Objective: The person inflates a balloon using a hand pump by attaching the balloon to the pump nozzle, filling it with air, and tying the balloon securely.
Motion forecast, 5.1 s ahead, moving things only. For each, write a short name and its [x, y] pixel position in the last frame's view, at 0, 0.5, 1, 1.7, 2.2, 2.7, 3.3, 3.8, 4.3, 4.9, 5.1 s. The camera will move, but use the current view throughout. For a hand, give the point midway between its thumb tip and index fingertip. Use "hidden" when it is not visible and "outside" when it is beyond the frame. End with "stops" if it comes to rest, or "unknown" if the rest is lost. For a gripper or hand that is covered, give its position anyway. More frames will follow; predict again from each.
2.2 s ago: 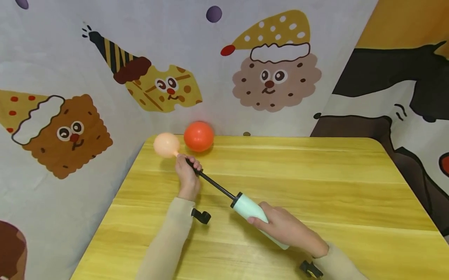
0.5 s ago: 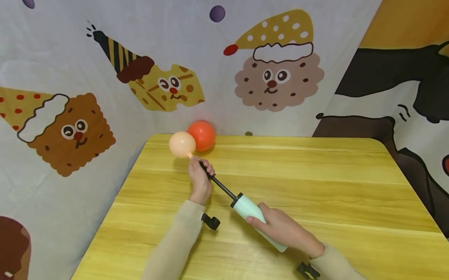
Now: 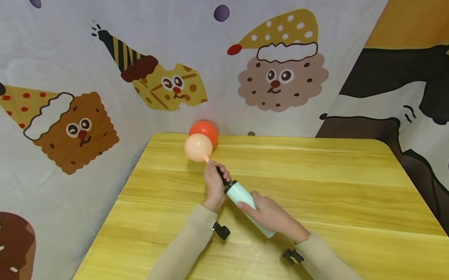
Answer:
peach balloon: [199, 148] [181, 145] [185, 147] [195, 144] [170, 142] [182, 146] [194, 147] [175, 138] [174, 139] [194, 143] [190, 141]
mint green hand pump: [242, 198] [244, 205] [251, 209] [240, 195] [250, 211] [245, 206] [238, 195] [244, 202] [242, 203] [237, 193] [234, 192]
left hand: [216, 163] [199, 158] [204, 160] [212, 159] [190, 155] [201, 160] [212, 163] [195, 152] [192, 152] [211, 160] [207, 158]
right hand: [244, 205] [251, 213] [256, 217] [245, 202] [259, 220] [250, 213] [240, 203] [250, 210] [249, 211] [239, 201] [238, 200]

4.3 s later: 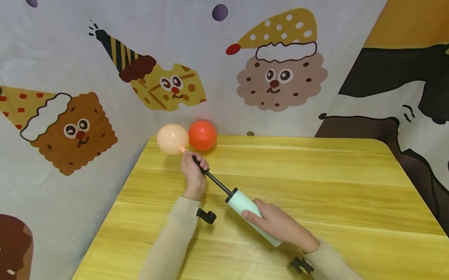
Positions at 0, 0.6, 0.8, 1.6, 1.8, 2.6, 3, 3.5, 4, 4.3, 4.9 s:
peach balloon: [173, 139] [193, 143] [189, 141] [174, 141] [184, 141] [173, 141] [165, 143] [181, 140] [189, 144] [169, 138] [181, 141]
mint green hand pump: [241, 204] [236, 193] [233, 193] [242, 204] [239, 200] [237, 200] [246, 209] [239, 202] [235, 195] [242, 204] [242, 205]
left hand: [191, 153] [210, 160] [206, 158] [194, 155] [202, 157] [193, 156] [185, 155] [198, 157] [209, 161] [191, 154] [199, 158]
right hand: [248, 212] [238, 201] [237, 201] [247, 211] [244, 207] [244, 208] [254, 218] [244, 209] [239, 202] [250, 212] [248, 212]

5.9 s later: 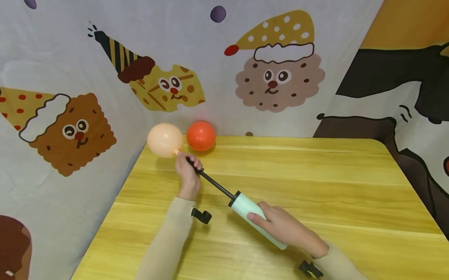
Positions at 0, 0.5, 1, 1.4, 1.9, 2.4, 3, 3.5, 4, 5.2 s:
peach balloon: [165, 140] [175, 144] [191, 147] [183, 150] [164, 149] [176, 152] [184, 154] [157, 145] [175, 149] [172, 147]
mint green hand pump: [243, 206] [243, 208] [237, 198] [234, 201] [246, 215] [238, 210] [230, 200] [245, 214] [240, 209] [239, 208]
left hand: [186, 154] [195, 159] [210, 166] [201, 165] [184, 161] [194, 167] [204, 170] [181, 159] [195, 164] [192, 162]
right hand: [253, 215] [249, 215] [239, 205] [239, 208] [254, 222] [243, 217] [235, 208] [254, 221] [247, 216] [247, 215]

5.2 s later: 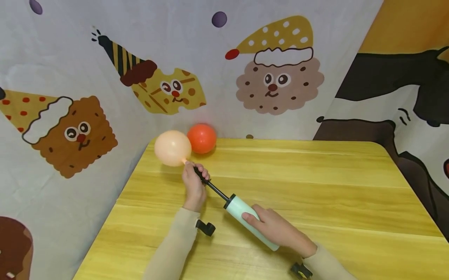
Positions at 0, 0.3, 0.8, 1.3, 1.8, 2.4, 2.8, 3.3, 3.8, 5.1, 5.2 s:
peach balloon: [173, 149] [167, 147] [171, 152] [186, 155] [166, 150] [172, 153] [187, 152] [183, 141] [174, 146] [165, 146] [162, 147]
mint green hand pump: [240, 210] [246, 213] [244, 215] [235, 205] [238, 208] [242, 213] [236, 204] [241, 200] [249, 212] [246, 210] [250, 212]
left hand: [193, 164] [187, 161] [192, 166] [207, 173] [188, 163] [194, 168] [208, 172] [203, 160] [194, 162] [187, 161] [185, 160]
right hand: [247, 217] [257, 223] [252, 223] [239, 211] [247, 216] [248, 220] [241, 210] [249, 207] [257, 220] [255, 218] [259, 219]

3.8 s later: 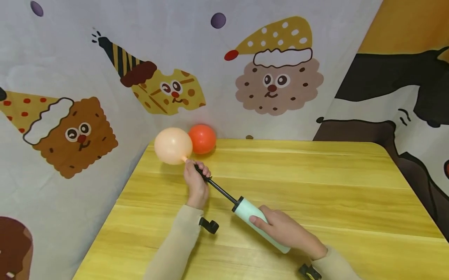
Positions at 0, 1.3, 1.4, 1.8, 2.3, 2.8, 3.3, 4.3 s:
peach balloon: [173, 146] [164, 147] [161, 147] [168, 147] [184, 148] [175, 147] [156, 151] [180, 151]
mint green hand pump: [248, 212] [245, 210] [249, 212] [244, 207] [237, 200] [238, 203] [242, 209] [230, 199]
left hand: [193, 162] [186, 161] [184, 161] [194, 161] [206, 167] [196, 162] [180, 161] [203, 167]
right hand: [256, 220] [254, 218] [258, 219] [250, 213] [241, 205] [245, 208] [251, 215] [236, 205]

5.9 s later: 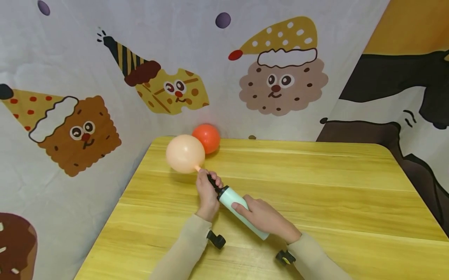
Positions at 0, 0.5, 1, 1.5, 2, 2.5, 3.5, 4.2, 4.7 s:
peach balloon: [185, 154] [179, 151] [163, 152] [170, 153] [183, 156] [186, 158] [176, 161] [207, 142] [224, 146]
mint green hand pump: [234, 202] [237, 205] [251, 214] [247, 215] [238, 208] [234, 205] [251, 211] [316, 191] [327, 189]
left hand: [206, 171] [200, 167] [186, 163] [191, 168] [204, 172] [207, 174] [191, 169] [218, 168] [231, 174]
right hand: [238, 208] [243, 211] [261, 222] [255, 222] [243, 213] [238, 211] [258, 217] [324, 195] [334, 199]

